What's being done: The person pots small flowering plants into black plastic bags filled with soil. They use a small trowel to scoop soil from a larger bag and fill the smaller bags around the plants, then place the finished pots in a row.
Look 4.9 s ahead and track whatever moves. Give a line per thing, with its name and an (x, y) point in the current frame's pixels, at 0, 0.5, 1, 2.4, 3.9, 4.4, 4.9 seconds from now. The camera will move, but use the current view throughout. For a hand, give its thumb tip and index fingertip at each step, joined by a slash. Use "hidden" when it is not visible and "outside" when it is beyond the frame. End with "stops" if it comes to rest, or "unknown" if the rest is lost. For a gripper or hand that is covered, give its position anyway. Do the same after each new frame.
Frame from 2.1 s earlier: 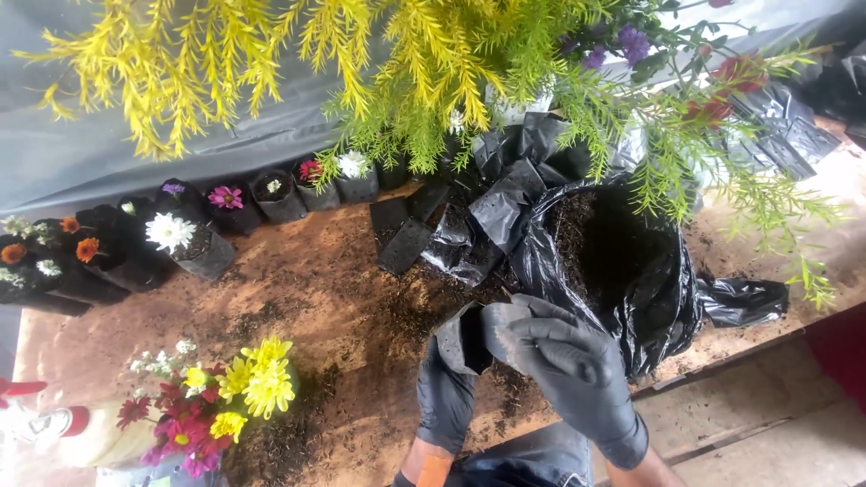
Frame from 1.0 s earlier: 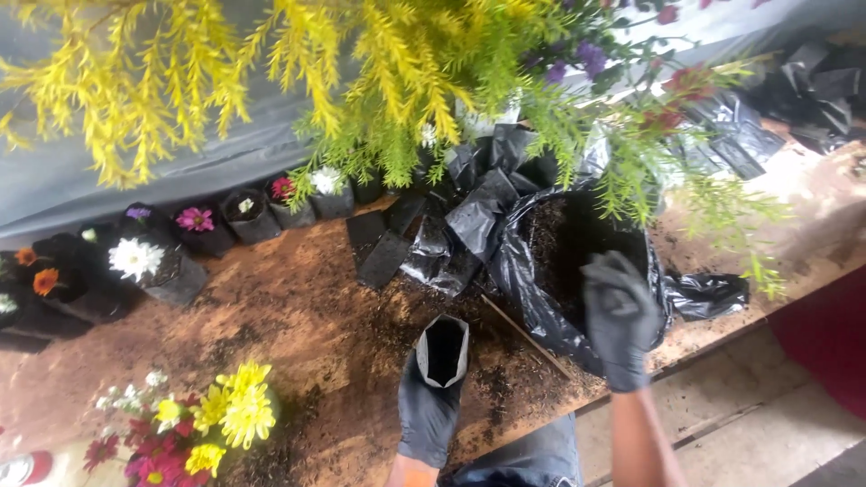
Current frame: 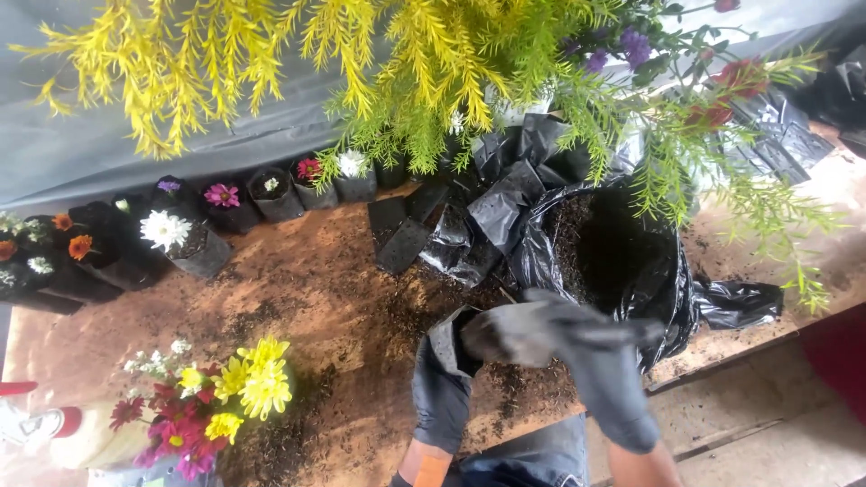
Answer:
small metal trowel with black handle: (552, 333) (502, 352) (637, 270) (630, 290) stops
small black plastic planting bag: (456, 342) (453, 346) (458, 342) (434, 347) (448, 349) (450, 347) (455, 345)
small yellow flower with stem: (223, 427) (223, 427) (223, 427) (223, 427) (223, 427) (223, 427) (241, 421)
left hand: (425, 341)/(444, 317) (426, 340)/(455, 317) (420, 341)/(447, 322) (401, 360)/(392, 339) (350, 406)/(348, 397) (273, 414)/(256, 415) (287, 407)/(272, 414)
right hand: (552, 336)/(535, 324) (490, 342)/(511, 377) (623, 281)/(641, 264) (434, 379)/(451, 323) (457, 372)/(457, 325) (459, 371)/(461, 324) (463, 371)/(468, 325)

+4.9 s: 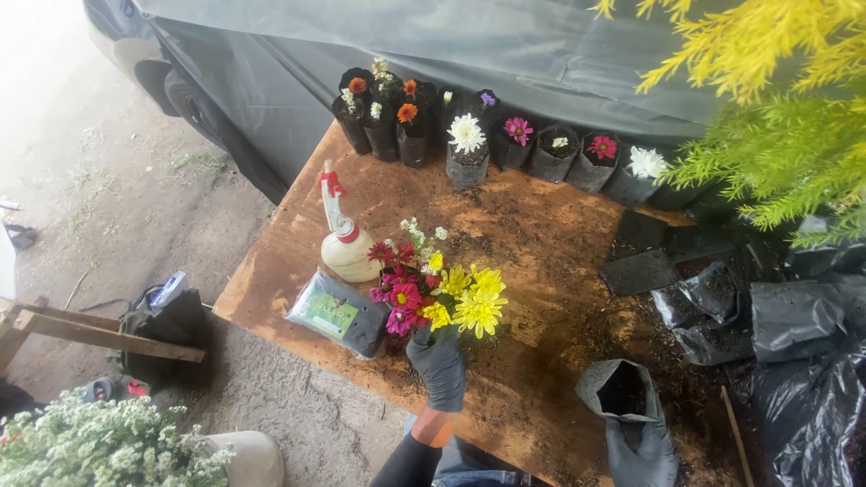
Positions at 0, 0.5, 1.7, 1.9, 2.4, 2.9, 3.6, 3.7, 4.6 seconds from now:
small yellow flower with stem: (436, 315) (440, 314) (551, 357) (642, 375) (647, 377) (651, 385) (652, 392) (652, 391) (667, 397)
left hand: (451, 326)/(442, 323) (451, 323)/(443, 322) (557, 366)/(501, 387) (617, 386)/(581, 395) (605, 380)/(613, 377) (606, 382)/(613, 380) (604, 386)/(607, 391) (601, 384)/(621, 376) (623, 398)/(625, 393)
right hand: (612, 421)/(646, 385) (608, 420)/(640, 388) (609, 419)/(641, 384) (613, 420)/(652, 381) (612, 423)/(654, 376) (614, 422)/(654, 377) (609, 425)/(656, 379) (608, 426)/(656, 379) (629, 404)/(647, 375)

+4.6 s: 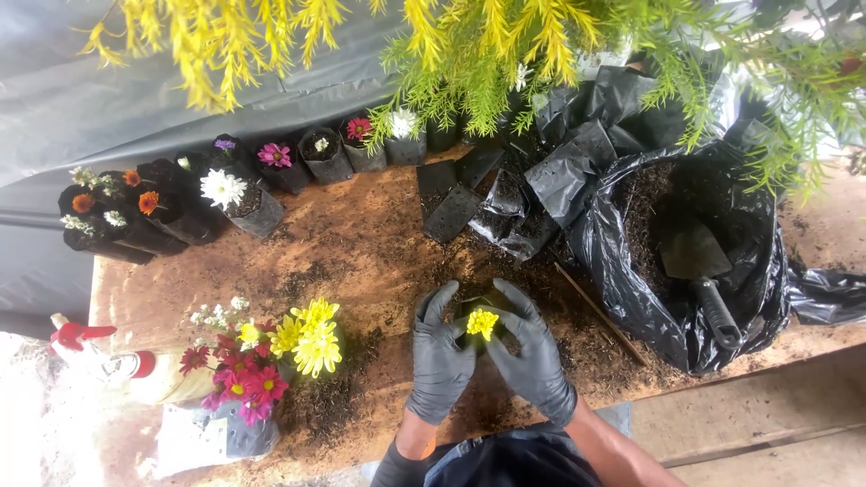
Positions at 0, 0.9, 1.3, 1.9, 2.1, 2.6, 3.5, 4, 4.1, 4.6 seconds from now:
small yellow flower with stem: (482, 323) (484, 320) (483, 321) (481, 321) (482, 322) (475, 311) (490, 302) (480, 301) (481, 300) (471, 305)
left hand: (483, 332)/(480, 328) (470, 327)/(474, 309) (469, 325)/(459, 295) (457, 315)/(456, 297) (460, 316)/(457, 298) (449, 312)/(452, 293) (445, 323)/(455, 304) (451, 313)/(460, 298) (450, 314)/(460, 298) (447, 331)/(449, 299)
right hand: (487, 335)/(481, 305) (476, 331)/(470, 309) (476, 333)/(472, 305) (486, 333)/(481, 330) (513, 342)/(509, 318) (483, 352)/(477, 312) (488, 300)/(484, 288) (485, 306)/(493, 308) (479, 307)/(485, 293) (474, 318)/(485, 312)

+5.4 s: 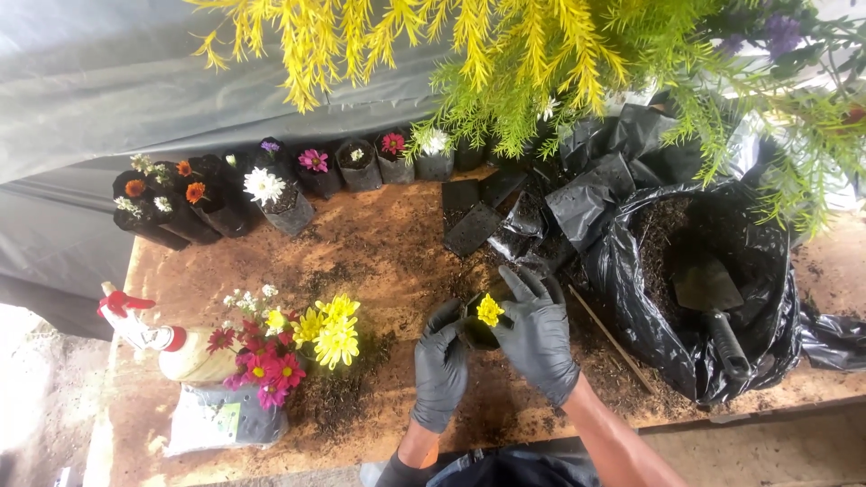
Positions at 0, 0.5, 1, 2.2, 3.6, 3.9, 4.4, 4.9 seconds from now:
left hand: (461, 323)/(459, 303) (463, 331)/(468, 311) (466, 330)/(469, 314) (466, 328)/(467, 313) (474, 332)/(471, 314) (466, 336)/(476, 323) (465, 328)/(471, 311) (506, 343)/(490, 336)
right hand: (476, 320)/(498, 337) (484, 318)/(504, 327) (482, 324)/(497, 318) (476, 321)/(490, 334) (512, 325)/(507, 307) (520, 333)/(502, 321) (652, 341)/(642, 341) (710, 339)/(740, 308)

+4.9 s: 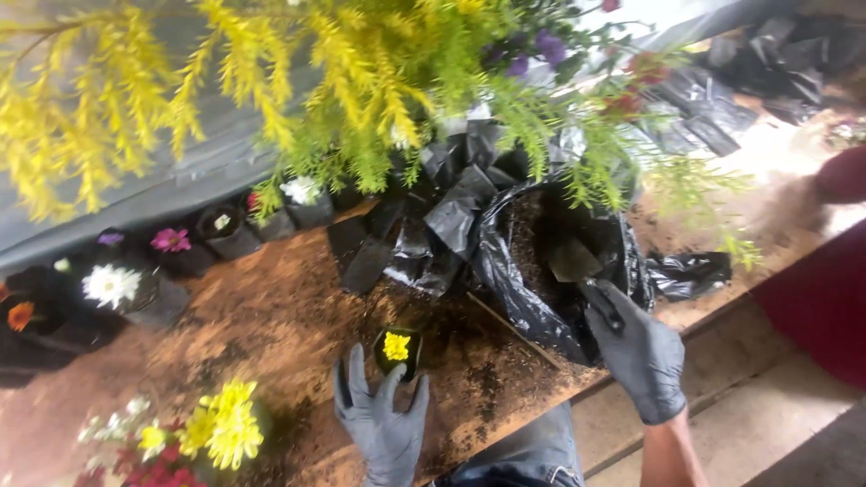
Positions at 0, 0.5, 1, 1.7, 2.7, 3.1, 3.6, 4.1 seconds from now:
small metal trowel with black handle: (585, 280) (604, 254) (595, 260) (599, 288) (466, 341) (448, 353) (512, 327) (590, 288)
left hand: (422, 373)/(405, 371) (409, 378)/(401, 376) (385, 374)/(372, 348) (418, 366)/(388, 330) (393, 359)/(383, 341) (375, 369)/(370, 357) (403, 382)/(397, 376) (385, 390)/(372, 373)
right hand: (589, 311)/(603, 277) (598, 263)/(610, 242) (599, 255)/(602, 250) (618, 295)/(631, 291) (472, 341)/(468, 323) (444, 360)/(448, 336) (528, 326)/(525, 318) (592, 289)/(599, 277)

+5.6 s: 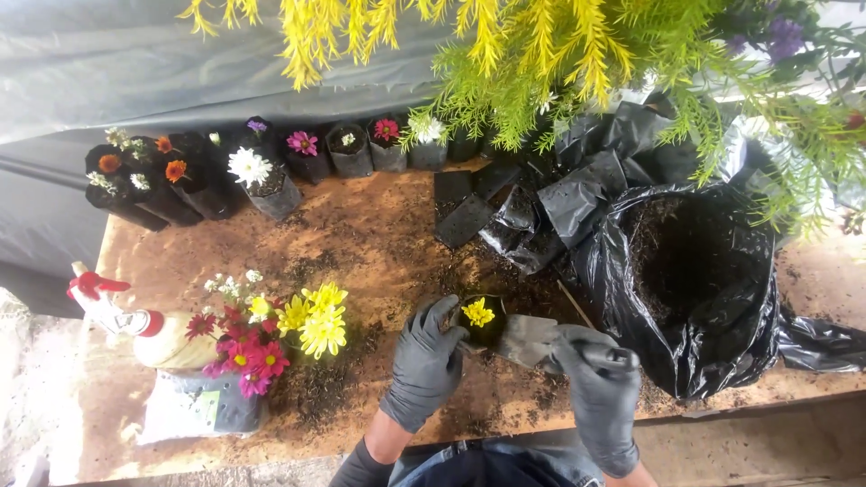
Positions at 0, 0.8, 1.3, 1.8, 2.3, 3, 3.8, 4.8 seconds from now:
small metal trowel with black handle: (555, 346) (534, 331) (677, 326) (754, 304) (734, 293) (593, 339) (547, 333) (547, 335)
left hand: (458, 337)/(460, 334) (456, 329)/(461, 325) (445, 344)/(456, 314) unknown
right hand: (560, 345)/(561, 337) (535, 337)/(541, 325) (703, 330)/(709, 332) (734, 287)/(742, 297) (762, 298)/(770, 294) (597, 350)/(610, 320) (550, 328)/(553, 319) (552, 335)/(552, 323)

